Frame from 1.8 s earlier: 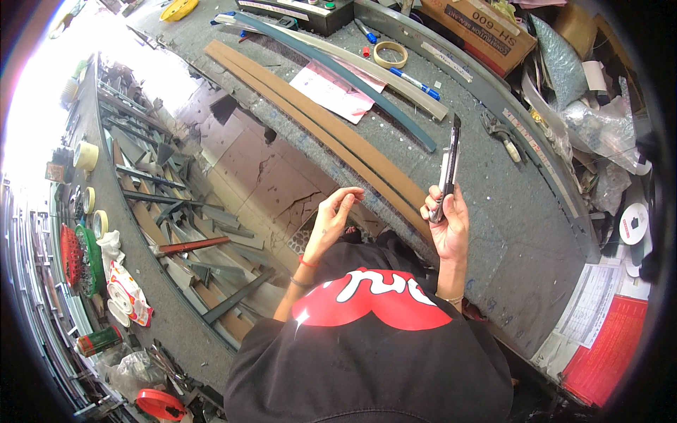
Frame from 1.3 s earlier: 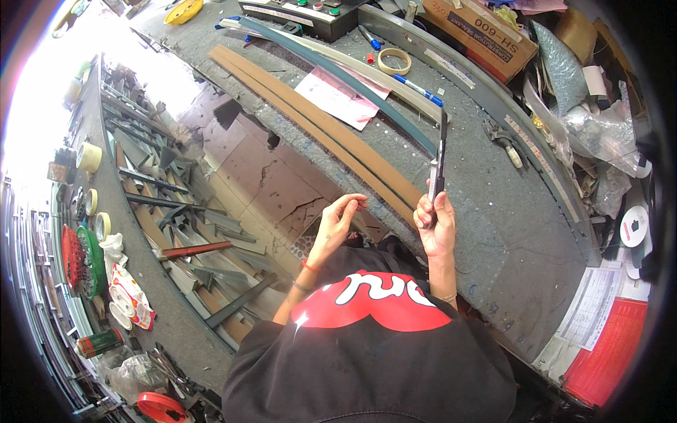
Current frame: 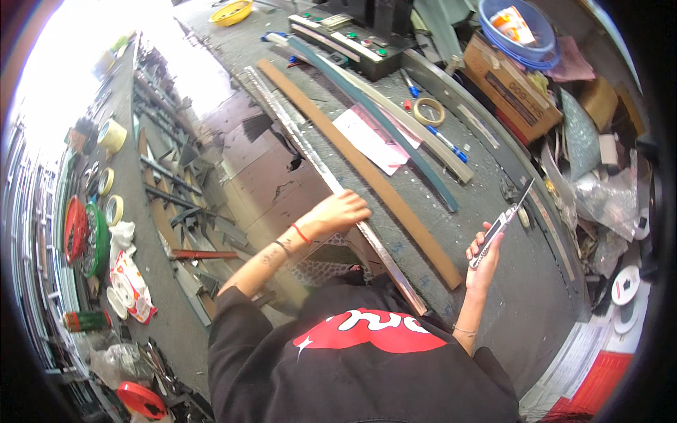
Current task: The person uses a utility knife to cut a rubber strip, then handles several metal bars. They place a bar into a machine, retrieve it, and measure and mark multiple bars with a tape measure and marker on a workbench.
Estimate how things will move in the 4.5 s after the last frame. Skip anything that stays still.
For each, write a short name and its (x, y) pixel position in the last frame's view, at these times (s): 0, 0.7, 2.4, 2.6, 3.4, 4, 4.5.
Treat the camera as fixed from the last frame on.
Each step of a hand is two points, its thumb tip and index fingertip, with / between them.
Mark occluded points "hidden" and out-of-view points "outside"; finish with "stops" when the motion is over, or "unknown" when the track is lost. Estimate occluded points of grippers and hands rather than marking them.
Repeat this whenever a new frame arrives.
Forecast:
utility knife: (500, 224) (556, 310) hidden hidden hidden hidden hidden
brown metal bar: (336, 188) (395, 125) (316, 100) stops
brown metal bar: (362, 169) (362, 169) (261, 91) (236, 75) outside outside (203, 6)
left hand: (356, 219)/(362, 214) (389, 141)/(410, 118) (259, 87)/(264, 80) (232, 72)/(236, 64) (176, 117)/(177, 117) (175, 46)/(176, 46) (178, 43)/(179, 41)
right hand: (499, 234)/(487, 223) (561, 310)/(558, 301) (299, 144)/(291, 133) (251, 106)/(246, 110) (234, 12)/(237, 4) outside (211, 11)/outside

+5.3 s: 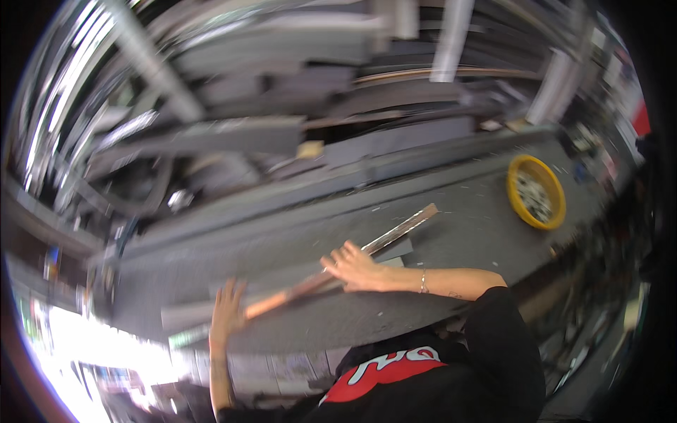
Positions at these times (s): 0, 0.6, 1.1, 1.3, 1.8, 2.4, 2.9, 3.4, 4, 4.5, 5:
brown metal bar: (312, 283) (520, 205) (561, 152) (562, 129) (596, 110) (587, 111) (586, 112) (590, 112) (591, 114) (585, 112) (593, 112)
beige metal bar: (270, 299) (523, 195) (540, 231) stops
blue-gray metal bar: (344, 270) (494, 220) (529, 165) stops
left hand: (252, 315)/(243, 281) (405, 232)/(422, 212) (477, 177)/(486, 162) (487, 150)/(487, 137) (486, 133)/(481, 126) (486, 151)/(482, 143) (481, 148)/(477, 139) (489, 150)/(485, 141) (487, 145)/(482, 135) (476, 146)/(472, 136) (505, 148)/(500, 137)
right hand: (349, 285)/(328, 258) (539, 214)/(542, 193) (563, 157)/(565, 141) (555, 134)/(556, 125) (577, 140)/(575, 130) (602, 156)/(599, 151) (600, 160)/(598, 155) (600, 168)/(598, 163) (597, 164)/(594, 159) (548, 127)/(545, 122) (599, 156)/(595, 148)

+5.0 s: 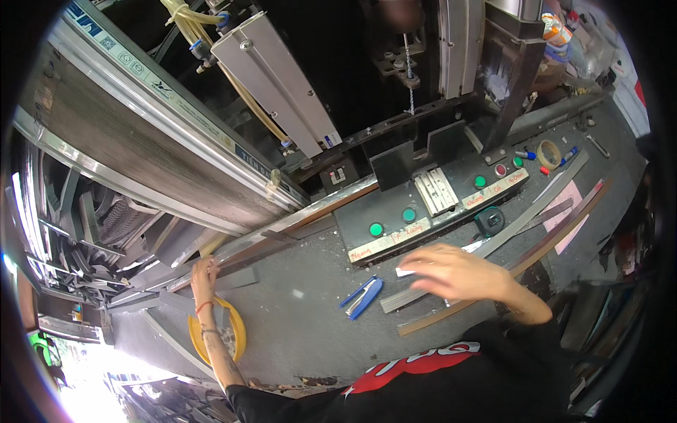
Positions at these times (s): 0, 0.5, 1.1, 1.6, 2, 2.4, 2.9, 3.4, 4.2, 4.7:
brown metal bar: (291, 224) (379, 186) (446, 165) (446, 159) (512, 157) (512, 157) (491, 165) (550, 110) (520, 205) (190, 412)
short brown bar piece: hidden hidden hidden hidden hidden hidden hidden (292, 192) (199, 368) (208, 398)
left hand: (214, 270)/(208, 260) (254, 239)/(250, 223) (255, 235)/(250, 225) (252, 242)/(241, 228) (245, 240)/(233, 227) (298, 234)/(297, 227) (318, 218)/(309, 198) (290, 189)/(289, 179) (262, 364)/(245, 351) (234, 397)/(232, 364)
right hand: (418, 288)/(404, 267) (500, 275)/(497, 258) (511, 191)/(507, 174) (499, 182)/(497, 169) (489, 180)/(493, 173) (489, 181)/(493, 171) (512, 169)/(516, 153) (531, 134)/(523, 107) (470, 262)/(449, 179) (155, 342)/(165, 339)

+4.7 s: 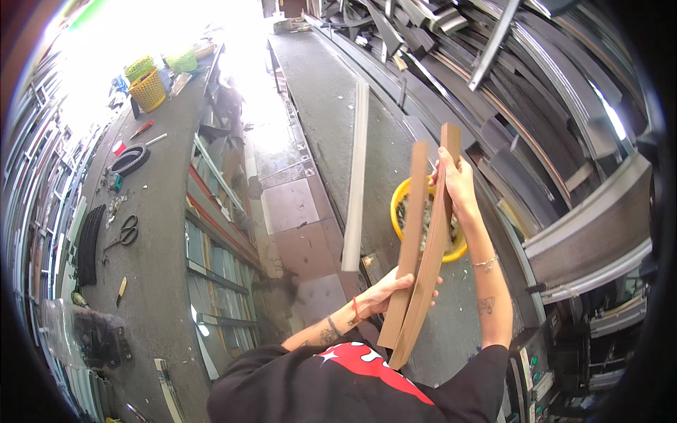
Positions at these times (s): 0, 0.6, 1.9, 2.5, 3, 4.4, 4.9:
brown metal bar: (434, 249) (373, 157) (371, 145) (371, 145) hidden hidden hidden
short brown bar piece: (407, 245) (370, 160) (366, 149) hidden hidden hidden hidden
beige metal bar: (357, 174) (357, 174) (357, 174) (363, 173) (495, 218) (522, 276) (526, 288)
blue-gray metal bar: (426, 160) (426, 160) (387, 139) (377, 148) (377, 148) hidden hidden
left hand: (413, 280)/(432, 260) (393, 191)/(386, 169) (363, 211)/(339, 185) (375, 200)/(367, 186) (497, 261)/(494, 234) (478, 186)/(490, 181) (489, 200)/(494, 197)
right hand: (440, 148)/(437, 160) (440, 181)/(457, 162) (386, 153)/(395, 142) (478, 293)/(479, 275) (526, 296)/(540, 280) outside/(508, 418) outside

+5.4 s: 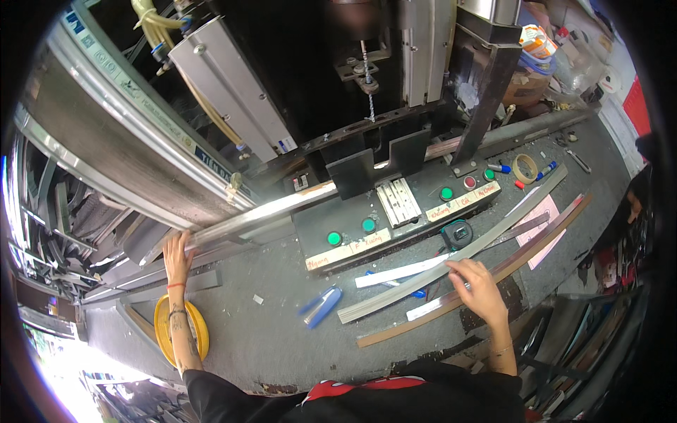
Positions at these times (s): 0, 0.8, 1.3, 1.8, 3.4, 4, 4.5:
beige metal bar: (301, 198) (353, 185) (382, 178) (397, 172) hidden hidden (536, 147)
short beige bar piece: hidden hidden hidden hidden (260, 194) (134, 273) (134, 312)
left hand: (192, 250)/(187, 233) (211, 246)/(201, 237) (242, 248)/(236, 226) (231, 262)/(221, 248) (263, 193)/(261, 186) (126, 322)/(120, 316) (142, 324)/(139, 328)
right hand: (456, 276)/(454, 263) (475, 212)/(475, 194) (471, 190)/(472, 185) (462, 191)/(470, 185) (498, 144)/(489, 132) (515, 127)/(518, 119) (528, 141)/(533, 152)

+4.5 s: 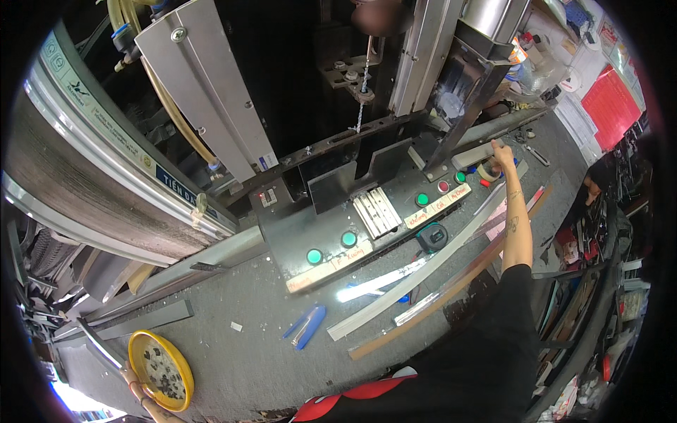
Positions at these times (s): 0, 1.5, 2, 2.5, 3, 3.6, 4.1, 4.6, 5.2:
beige metal bar: (497, 146) (107, 326) (118, 335) (120, 329) (120, 329) hidden hidden hidden hidden
short beige bar piece: (106, 351) (118, 369) (126, 372) (126, 372) (126, 372) hidden hidden hidden hidden
long beige ribbed bar: (439, 259) (439, 259) (439, 259) (439, 259) (439, 259) (439, 259) (439, 259) (439, 259) (447, 242)
left hand: (116, 362)/(114, 367) (129, 360)/(119, 362) (136, 363)/(118, 369) (129, 378)/(122, 376) (115, 363)/(105, 361) (283, 401)/(289, 396) (416, 314)/(412, 294) (422, 316)/(402, 308) (410, 284)/(404, 268)
right hand: (488, 140)/(493, 150) (109, 348)/(98, 328) (128, 356)/(122, 332) (117, 354)/(113, 345) (205, 376)/(204, 360) (335, 417)/(338, 399) (466, 374)/(470, 358) (514, 279)/(517, 263) (513, 186)/(509, 179)

